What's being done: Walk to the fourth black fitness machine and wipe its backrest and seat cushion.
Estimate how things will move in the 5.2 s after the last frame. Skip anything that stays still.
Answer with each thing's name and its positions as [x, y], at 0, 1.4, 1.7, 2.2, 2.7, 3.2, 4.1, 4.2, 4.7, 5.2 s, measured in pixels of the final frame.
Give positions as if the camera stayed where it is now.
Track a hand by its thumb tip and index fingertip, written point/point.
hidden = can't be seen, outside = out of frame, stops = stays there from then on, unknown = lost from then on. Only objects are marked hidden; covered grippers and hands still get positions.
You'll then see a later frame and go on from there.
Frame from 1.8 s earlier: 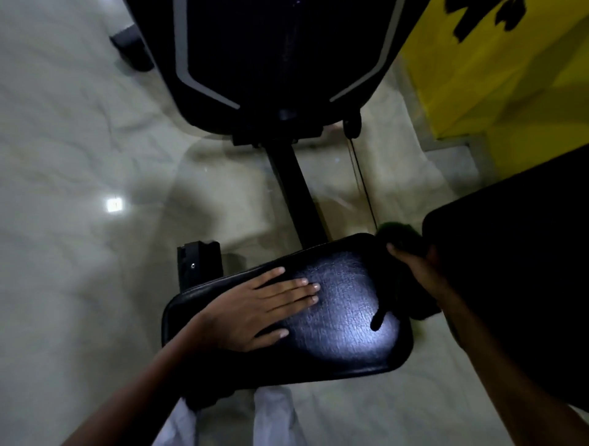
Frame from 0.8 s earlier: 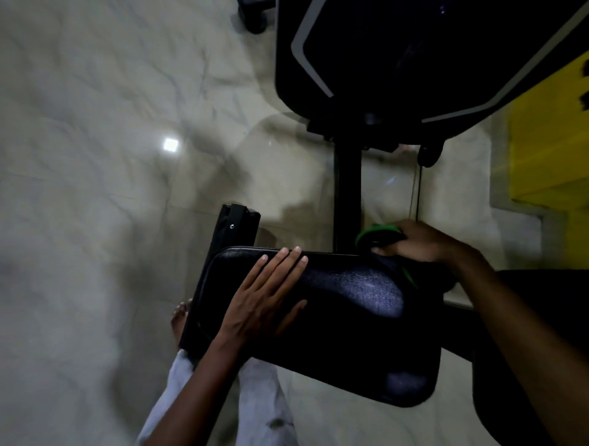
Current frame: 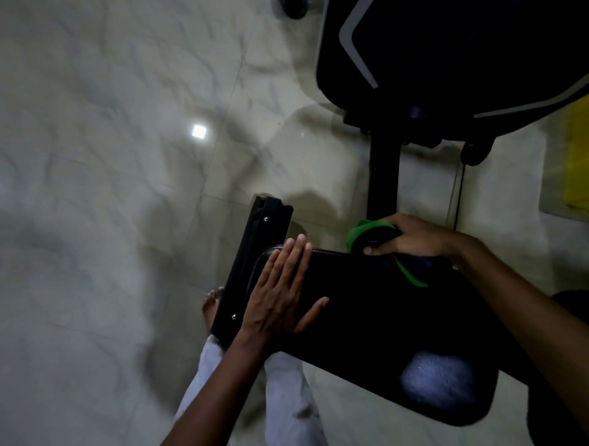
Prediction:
green and black cleaning cloth: [388, 250] [501, 293] [493, 321] [471, 329] [452, 333] [314, 373] [240, 323] [231, 303] [244, 265] [268, 235]
left hand: [325, 290]/[302, 244] [387, 311]/[399, 291] [386, 288]/[406, 276] [380, 290]/[403, 282] [389, 277]/[404, 278] [355, 300]/[374, 323] [311, 317]/[323, 367] stops
right hand: [362, 254]/[359, 244] [498, 270]/[512, 270] [507, 299]/[522, 306] [475, 323]/[500, 330] [440, 336]/[462, 346] [329, 361]/[323, 382] [248, 344]/[237, 347] [238, 326]/[225, 326] [237, 290]/[225, 288] [261, 248]/[260, 241]

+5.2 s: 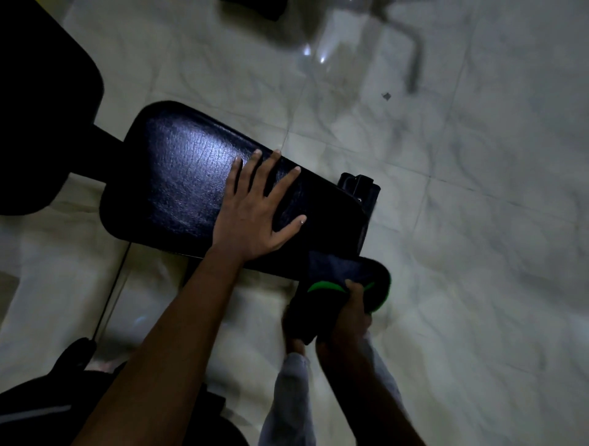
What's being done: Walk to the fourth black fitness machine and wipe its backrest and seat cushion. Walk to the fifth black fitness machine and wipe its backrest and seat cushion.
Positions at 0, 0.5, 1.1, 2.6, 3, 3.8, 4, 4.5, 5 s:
green and black cleaning cloth: [333, 292] [281, 321] [343, 263] hidden hidden hidden hidden hidden hidden
left hand: [301, 212]/[292, 165] [301, 213]/[293, 166] [200, 203]/[191, 182] unknown
right hand: [343, 280]/[341, 286] [291, 300]/[292, 293] [321, 220]/[332, 201] unknown

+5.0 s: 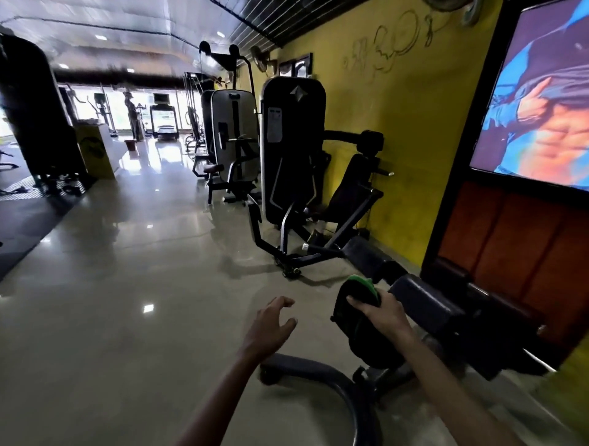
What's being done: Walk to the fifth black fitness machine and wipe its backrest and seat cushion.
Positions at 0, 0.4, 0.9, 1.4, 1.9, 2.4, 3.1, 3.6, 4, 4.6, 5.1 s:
green and black cleaning cloth: [363, 318] [335, 273] [342, 240] [365, 233] [356, 239] [362, 245] [359, 244] [361, 251] [364, 253] [363, 260] [369, 264]
left hand: [296, 314]/[294, 298] [284, 257]/[287, 248] [304, 218]/[308, 212] [340, 211]/[346, 208] [344, 209]/[352, 209] [366, 225]/[375, 227] [380, 245]/[388, 251] stops
right hand: [347, 296]/[357, 292] [328, 257]/[337, 257] [338, 227]/[344, 230] [365, 223]/[374, 229] [354, 232]/[369, 241] [352, 243]/[368, 244] [361, 240]/[362, 250] [369, 246]/[357, 258] [372, 246]/[361, 261] [370, 254]/[360, 266] [376, 259]/[369, 269]

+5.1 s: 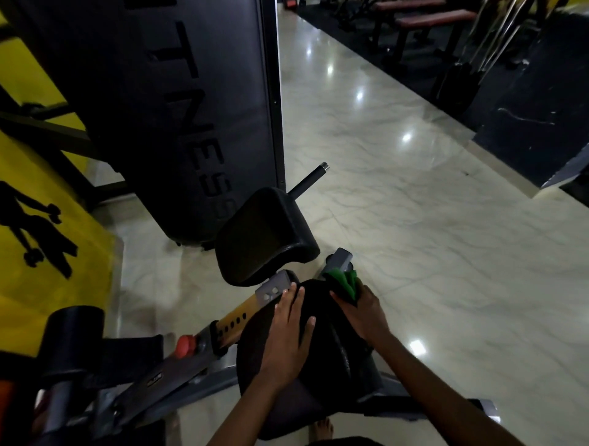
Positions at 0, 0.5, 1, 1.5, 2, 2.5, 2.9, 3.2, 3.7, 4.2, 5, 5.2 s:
green and black cleaning cloth: [342, 287] [305, 269] [377, 335] [360, 302] [382, 402] [341, 425] [329, 434] outside [320, 378] [313, 371] [310, 334] [309, 328]
left hand: [314, 315]/[303, 285] [291, 327]/[293, 290] [303, 308]/[314, 286] [309, 314]/[318, 290] [318, 319]/[334, 307] [315, 316]/[331, 307] [314, 319]/[330, 308] [310, 322]/[329, 307] [300, 318]/[327, 308] [299, 319]/[323, 310] [312, 307]/[329, 304] [320, 310]/[325, 313]
right hand: [328, 290]/[342, 283] [297, 275]/[306, 269] [370, 329]/[376, 333] [357, 298]/[363, 303] [376, 387]/[388, 393] [336, 401]/[355, 418] [338, 415]/[348, 426] [289, 430]/[297, 438] [278, 381]/[331, 368] [271, 398]/[309, 357] [294, 355]/[327, 322] [282, 344]/[325, 311]

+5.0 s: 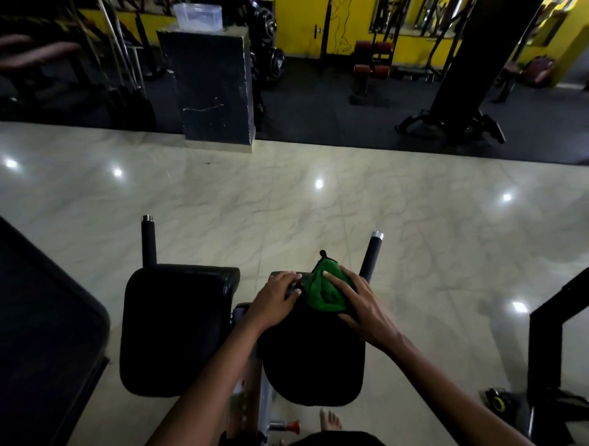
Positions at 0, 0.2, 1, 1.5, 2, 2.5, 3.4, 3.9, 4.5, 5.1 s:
green and black cleaning cloth: [327, 287] [317, 291] [323, 312] [332, 262] [317, 260] [329, 278] [322, 299] [332, 331] [335, 339] [330, 359]
left hand: [298, 285]/[300, 273] [306, 277]/[306, 278] [312, 303]/[321, 276] [328, 234]/[332, 225] [310, 229]/[295, 236] [306, 292]/[312, 266] [311, 294]/[309, 267] [292, 287]/[291, 267] [288, 294]/[287, 270] [286, 292]/[286, 268]
right hand: [333, 309]/[327, 268] [320, 317]/[317, 268] [335, 301]/[329, 286] [366, 260]/[356, 238] [348, 267]/[363, 222] [345, 285]/[351, 262] [321, 315]/[321, 279] [326, 360]/[309, 327] [336, 359]/[314, 330] [342, 399]/[304, 351]

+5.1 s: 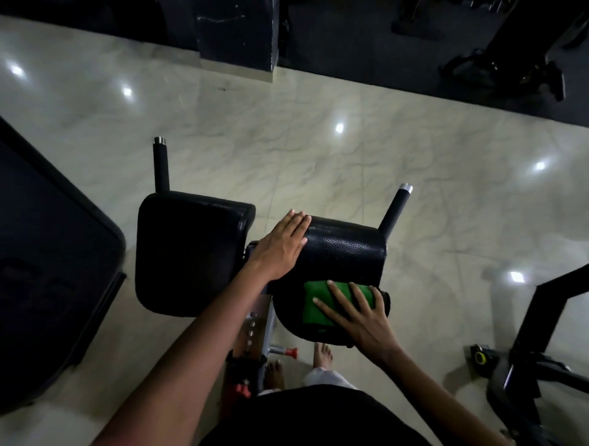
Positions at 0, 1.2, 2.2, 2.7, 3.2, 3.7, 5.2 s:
green and black cleaning cloth: [341, 305] [306, 271] [295, 299] [282, 230] [273, 262] [277, 285] [350, 365]
left hand: [304, 236]/[306, 211] [241, 246]/[233, 216] [238, 245]/[234, 214] [237, 244]/[233, 215] [222, 252]/[221, 225] [221, 253]/[220, 225] [326, 274]/[321, 233]
right hand: [346, 341]/[316, 295] [316, 298]/[286, 264] [298, 323]/[277, 299] [274, 236]/[263, 222] [268, 270]/[253, 264] [271, 318]/[260, 304] [358, 345]/[347, 349]

